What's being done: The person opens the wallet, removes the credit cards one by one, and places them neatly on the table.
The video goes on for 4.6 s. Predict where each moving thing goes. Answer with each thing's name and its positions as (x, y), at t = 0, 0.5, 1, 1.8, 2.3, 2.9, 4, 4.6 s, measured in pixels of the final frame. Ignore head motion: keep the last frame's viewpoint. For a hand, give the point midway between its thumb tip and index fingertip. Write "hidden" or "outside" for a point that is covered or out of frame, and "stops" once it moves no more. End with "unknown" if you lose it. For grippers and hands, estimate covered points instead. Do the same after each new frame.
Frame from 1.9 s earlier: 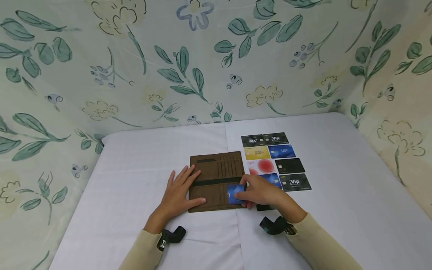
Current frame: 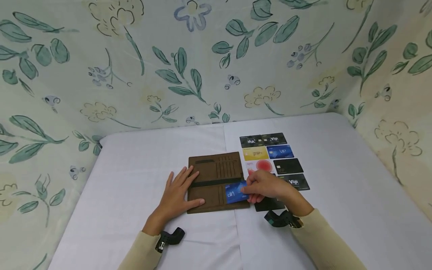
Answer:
blue VIP card: (237, 192) (238, 191) (238, 189) (238, 188) (238, 187) (260, 187) (297, 196) (303, 199)
right hand: (248, 193) (249, 191) (249, 185) (248, 182) (249, 181) (274, 181) (312, 190) (319, 194)

